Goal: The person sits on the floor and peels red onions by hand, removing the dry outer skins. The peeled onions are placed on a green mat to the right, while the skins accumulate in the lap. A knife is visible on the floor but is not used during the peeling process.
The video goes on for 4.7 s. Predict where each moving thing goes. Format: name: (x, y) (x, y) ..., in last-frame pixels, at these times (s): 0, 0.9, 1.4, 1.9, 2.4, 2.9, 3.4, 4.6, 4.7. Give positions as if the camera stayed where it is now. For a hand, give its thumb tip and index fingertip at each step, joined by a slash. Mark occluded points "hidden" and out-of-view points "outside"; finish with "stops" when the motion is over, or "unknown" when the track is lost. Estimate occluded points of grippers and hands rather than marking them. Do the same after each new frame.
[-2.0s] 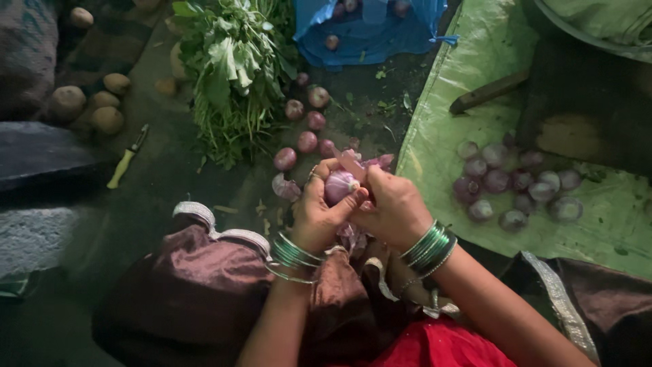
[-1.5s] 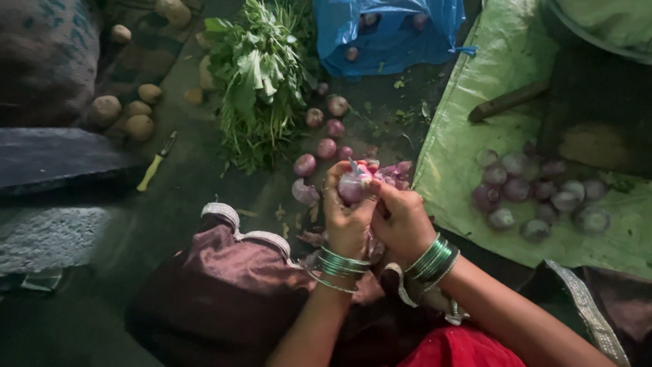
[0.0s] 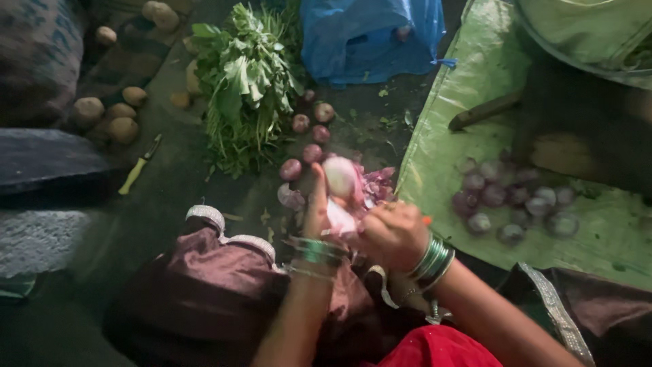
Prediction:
small knife with orange handle: (369, 221) (362, 233) (359, 238) (420, 248) (372, 210) (393, 177) (374, 184) (376, 174) (381, 169)
red onion: (340, 177) (345, 194) (353, 130) (397, 160) (441, 191) stops
red onion: (312, 153) (312, 153) (312, 153) (312, 153) (336, 165) (360, 178) (361, 201) (347, 174) (357, 179)
left hand: (315, 166)/(349, 171) (317, 167)/(331, 166) (363, 135)/(346, 121) (451, 164)/(447, 155) (305, 168)/(309, 159) (368, 188)/(363, 158) (374, 203)/(365, 175) (336, 181)/(335, 146) (343, 185)/(347, 150)
right hand: (346, 233)/(368, 228) (347, 218)/(362, 227) (353, 245)/(368, 243) (352, 242)/(373, 242) (361, 219)/(377, 219) (373, 211)/(397, 203) (372, 214)/(382, 202) (359, 197)/(376, 194) (368, 189)/(378, 189)

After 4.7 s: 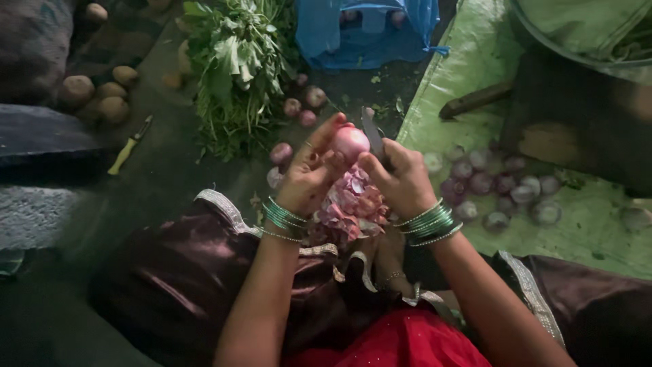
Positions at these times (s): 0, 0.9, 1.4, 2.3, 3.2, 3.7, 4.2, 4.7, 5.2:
small knife with orange handle: (374, 139) (336, 189) (379, 141) (367, 159) hidden hidden hidden hidden (372, 139)
red onion: (349, 145) (351, 146) (352, 143) (353, 141) (340, 134) (358, 144) (358, 144) (346, 137) (359, 144)
left hand: (336, 153)/(341, 118) (334, 144)/(342, 129) (348, 153)/(345, 114) (344, 150)/(345, 115) (332, 145)/(332, 112) (350, 153)/(354, 123) (343, 150)/(358, 121) (333, 144)/(343, 113) (353, 152)/(358, 120)
right hand: (361, 159)/(370, 160) (330, 199)/(360, 200) (365, 159)/(380, 162) (358, 179)/(373, 178) (338, 202)/(361, 202) (358, 163)/(384, 172) (370, 155)/(383, 156) (329, 205)/(358, 208) (365, 163)/(378, 163)

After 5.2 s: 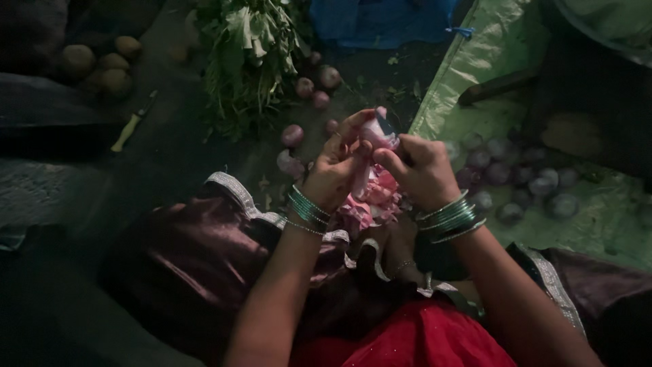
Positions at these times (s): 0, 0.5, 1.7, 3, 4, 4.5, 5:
small knife with orange handle: (387, 129) hidden (404, 129) (396, 135) hidden hidden (331, 201)
red onion: (376, 134) (370, 129) (378, 132) (381, 152) (390, 146) (351, 137) (453, 151)
left hand: (368, 143)/(374, 109) (354, 132)/(359, 112) (381, 145)/(377, 101) (392, 163)/(387, 129) (396, 158)/(389, 124) (335, 130)/(344, 132) (489, 166)/(493, 156)
right hand: (378, 154)/(391, 155) (368, 167)/(383, 171) (392, 141)/(397, 149) (380, 175)/(395, 157) (405, 147)/(402, 173) (402, 137)/(405, 156) (339, 196)/(353, 213)

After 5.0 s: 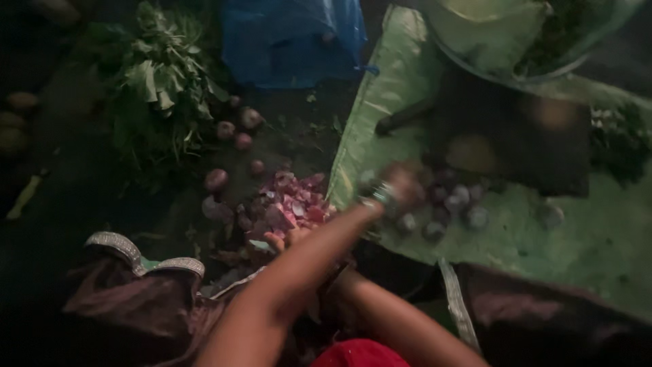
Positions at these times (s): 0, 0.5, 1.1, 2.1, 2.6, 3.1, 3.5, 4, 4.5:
small knife with orange handle: (265, 246) (287, 229) (315, 209) (305, 183) (298, 178) (307, 200) (276, 234) (314, 183) (274, 231)
red onion: (370, 189) (447, 188) stops
brownish red onion: (250, 118) (250, 118) hidden (288, 207) (286, 196) (286, 200) (280, 189) (290, 198) (288, 197)
left hand: (417, 188)/(420, 178) (380, 147)/(376, 143) (263, 136)/(268, 117) (306, 210)/(309, 175) (296, 196)/(302, 170) (284, 195)/(299, 170) (273, 188)/(278, 157) (285, 205)/(288, 167) (277, 204)/(287, 172)
right hand: (272, 240)/(289, 254) (279, 237)/(296, 255) (301, 215)/(317, 231) (292, 213)/(314, 202) (297, 204)/(309, 210) (303, 201)/(314, 206) (280, 246)/(299, 244) (302, 203)/(312, 201) (271, 242)/(300, 247)

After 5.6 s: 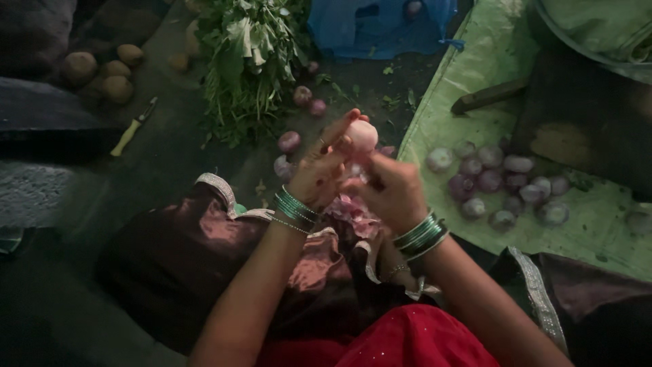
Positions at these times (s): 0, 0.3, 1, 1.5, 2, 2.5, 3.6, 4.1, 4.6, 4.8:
small knife with orange handle: (380, 148) (389, 140) (375, 144) (379, 144) (364, 166) hidden (385, 148) (366, 165) (347, 183) (371, 162)
brownish red onion: (361, 137) (368, 139) (367, 140) (368, 143) (354, 144) (348, 139) (360, 145) (358, 139) (315, 120) (345, 132)
left hand: (348, 142)/(356, 113) (360, 151)/(367, 117) (352, 147)/(358, 113) (358, 152)/(367, 124) (344, 144)/(353, 114) (348, 156)/(351, 110) (374, 161)/(371, 125) (350, 144)/(355, 120) (305, 120)/(308, 105) (326, 128)/(339, 110)
right hand: (347, 181)/(371, 181) (372, 152)/(388, 161) (360, 166)/(379, 168) (372, 154)/(389, 172) (355, 176)/(362, 185) (347, 182)/(371, 180) (377, 151)/(384, 161) (379, 151)/(384, 164) (346, 202)/(362, 196) (350, 193)/(371, 182)

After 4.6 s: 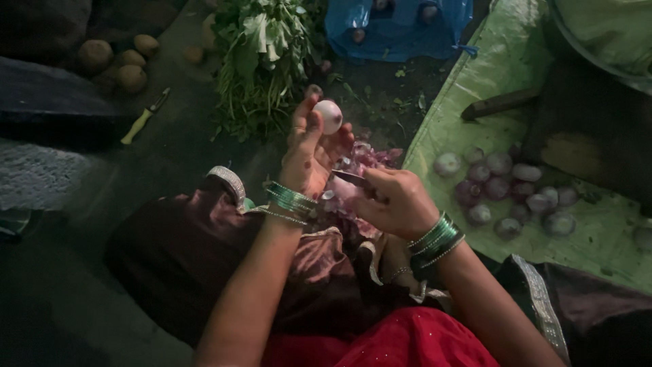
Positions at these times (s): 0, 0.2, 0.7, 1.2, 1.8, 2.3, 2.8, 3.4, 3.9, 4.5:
small knife with orange handle: (354, 180) (379, 161) (384, 145) (368, 147) (341, 189) (326, 211) (336, 196) (386, 165) (382, 153) (374, 152)
brownish red onion: (326, 116) (356, 129) (372, 158) (366, 146) (332, 119) (408, 134) (464, 145) stops
red onion: (296, 137) (296, 137) (296, 137) (296, 137) (296, 137) (296, 137) (296, 137) (309, 135) (368, 168) (360, 167)
left hand: (315, 116)/(318, 101) (336, 125)/(349, 107) (383, 168)/(382, 142) (383, 153)/(372, 129) (337, 113)/(327, 110) (483, 160)/(488, 131) (361, 113)/(356, 100) (314, 146)/(303, 122) (376, 175)/(363, 140) (382, 173)/(366, 146)
right hand: (353, 200)/(369, 194) (357, 190)/(378, 181) (367, 175)/(385, 165) (365, 168)/(360, 164) (389, 157)/(385, 186) (348, 222)/(360, 226) (346, 205)/(358, 211) (394, 181)/(391, 177) (364, 188)/(390, 173) (368, 181)/(385, 177)

